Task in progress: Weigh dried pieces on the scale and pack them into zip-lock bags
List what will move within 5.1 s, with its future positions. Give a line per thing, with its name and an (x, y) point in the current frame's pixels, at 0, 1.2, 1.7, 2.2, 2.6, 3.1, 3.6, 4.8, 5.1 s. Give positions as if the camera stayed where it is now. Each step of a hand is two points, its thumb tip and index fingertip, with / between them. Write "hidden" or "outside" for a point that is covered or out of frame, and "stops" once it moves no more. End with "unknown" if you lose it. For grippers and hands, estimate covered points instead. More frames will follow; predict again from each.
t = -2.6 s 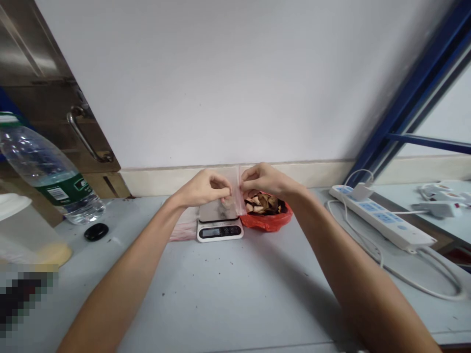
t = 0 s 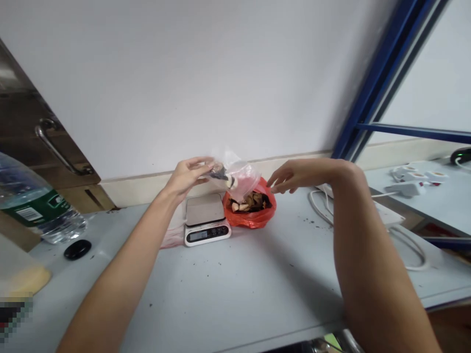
clear zip-lock bag: (234, 174) (188, 170) (135, 188) (139, 240) (160, 236) stops
left hand: (221, 165)/(215, 162) (171, 148)/(166, 152) (133, 177)/(132, 171) (169, 232)/(178, 211) (172, 233)/(181, 207) (190, 223)/(200, 202) (195, 214)/(200, 213) (203, 197)/(188, 187) (208, 192)/(183, 189)
right hand: (270, 196)/(266, 193) (221, 187)/(216, 163) (170, 190)/(162, 192) (166, 246)/(170, 253) (188, 217)/(198, 220) (212, 197)/(224, 196) (206, 200)/(223, 199) (199, 193)/(216, 196) (198, 193)/(220, 198)

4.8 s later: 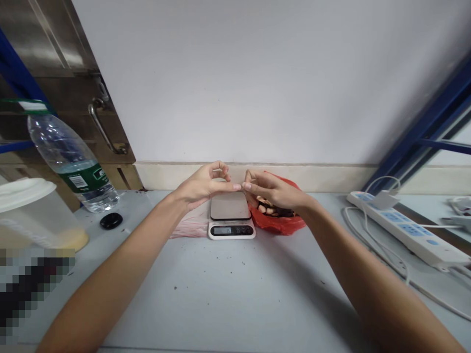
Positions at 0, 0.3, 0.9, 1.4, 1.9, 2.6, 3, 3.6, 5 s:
left hand: (244, 190)/(226, 177) (248, 186)/(219, 178) (250, 190)/(218, 177) (250, 183)/(222, 176) (245, 182)/(222, 174) (242, 185)/(220, 174) (245, 182)/(221, 174) (238, 170)/(232, 177) (194, 235)/(203, 204)
right hand: (239, 186)/(251, 192) (235, 185)/(255, 194) (234, 184)/(253, 200) (237, 180)/(255, 196) (241, 177)/(258, 195) (247, 174)/(263, 193) (250, 173)/(266, 192) (269, 177)/(272, 179) (266, 204)/(260, 207)

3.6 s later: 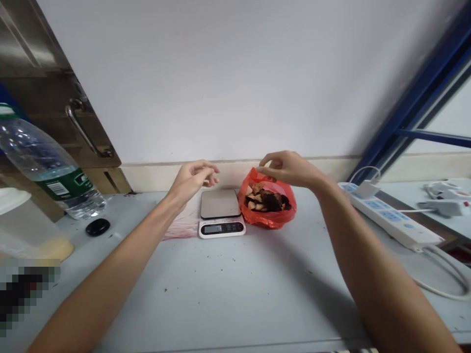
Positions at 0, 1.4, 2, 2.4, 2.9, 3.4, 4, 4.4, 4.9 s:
large dark round dried piece: hidden hidden hidden hidden hidden (270, 194) (221, 198) (220, 203) (217, 202)
left hand: (223, 168)/(218, 176) (184, 236)/(193, 204) (184, 216)/(190, 194) (182, 211)/(190, 196) (209, 228)/(206, 196) (205, 236)/(209, 187) (178, 219)/(184, 200) (182, 212)/(185, 197) (177, 210)/(180, 198)
right hand: (255, 174)/(259, 176) (255, 200)/(250, 204) (272, 192)/(267, 188) (272, 207)/(260, 195) (270, 207)/(267, 200) (271, 203)/(267, 194) (218, 204)/(214, 194) (214, 205)/(213, 193) (238, 182)/(237, 182)

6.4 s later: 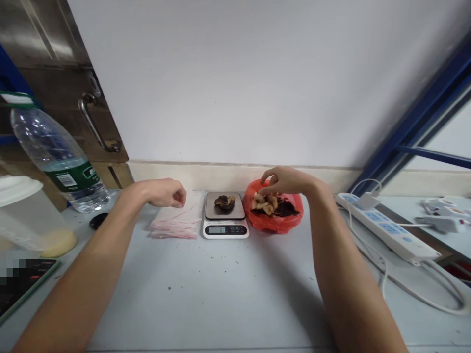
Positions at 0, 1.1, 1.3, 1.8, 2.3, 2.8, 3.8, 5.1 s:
clear zip-lock bag: (177, 216) (177, 216) (177, 216) (177, 214) (186, 203) (216, 186) (207, 196) (215, 193)
large dark round dried piece: (224, 204) (224, 204) (224, 204) (224, 204) (224, 204) (224, 204) (224, 204) (213, 208)
left hand: (179, 205)/(177, 209) (177, 209)/(179, 211) (178, 209)/(178, 211) (171, 204)/(177, 206) (206, 184)/(199, 170) (229, 215)/(232, 153) (214, 218)/(217, 174) (216, 177)/(217, 180)
right hand: (265, 194)/(261, 188) (245, 207)/(240, 203) (248, 203)/(244, 201) (257, 189)/(255, 188) (215, 185)/(211, 191) (212, 184)/(225, 183) (227, 195)/(213, 193) (227, 173)/(236, 175)

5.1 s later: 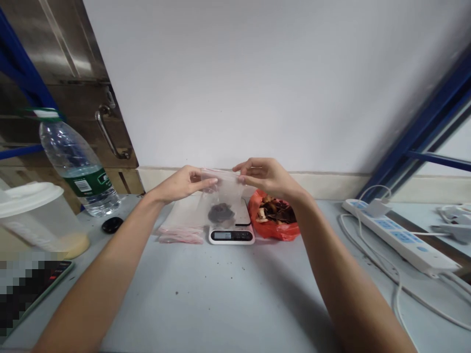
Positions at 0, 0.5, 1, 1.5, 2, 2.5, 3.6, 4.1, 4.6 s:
clear zip-lock bag: (222, 199) (222, 198) (232, 202) (224, 195) (266, 190) (355, 180) (321, 213) stops
large dark round dried piece: (220, 213) (213, 213) (230, 217) (222, 208) (239, 205) (326, 178) (314, 211) stops
left hand: (223, 183)/(224, 186) (222, 171)/(216, 180) (234, 179)/(230, 183) (213, 170)/(208, 175) (264, 167)/(264, 171) (285, 200)/(284, 204) (216, 170)/(230, 187) (219, 174)/(232, 193) (223, 177)/(235, 195)
right hand: (234, 179)/(242, 181) (236, 182)/(238, 178) (230, 181)/(231, 187) (245, 179)/(248, 185) (262, 199)/(253, 191) (346, 193)/(323, 174) (262, 219)/(264, 212) (258, 219)/(264, 217) unknown

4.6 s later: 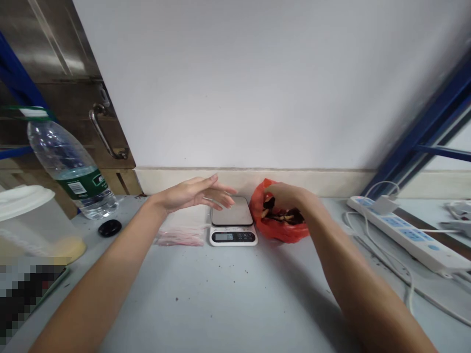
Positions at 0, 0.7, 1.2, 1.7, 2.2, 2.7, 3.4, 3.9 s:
clear zip-lock bag: (184, 223) (184, 223) (181, 224) (186, 214) (220, 197) (196, 204) (195, 211) (197, 211)
left hand: (222, 177)/(236, 195) (213, 207)/(213, 205) (188, 226)/(192, 219) (195, 196)/(196, 194) (224, 219)/(227, 168) (202, 219)/(207, 187) (202, 226)/(209, 198) (202, 227)/(209, 200)

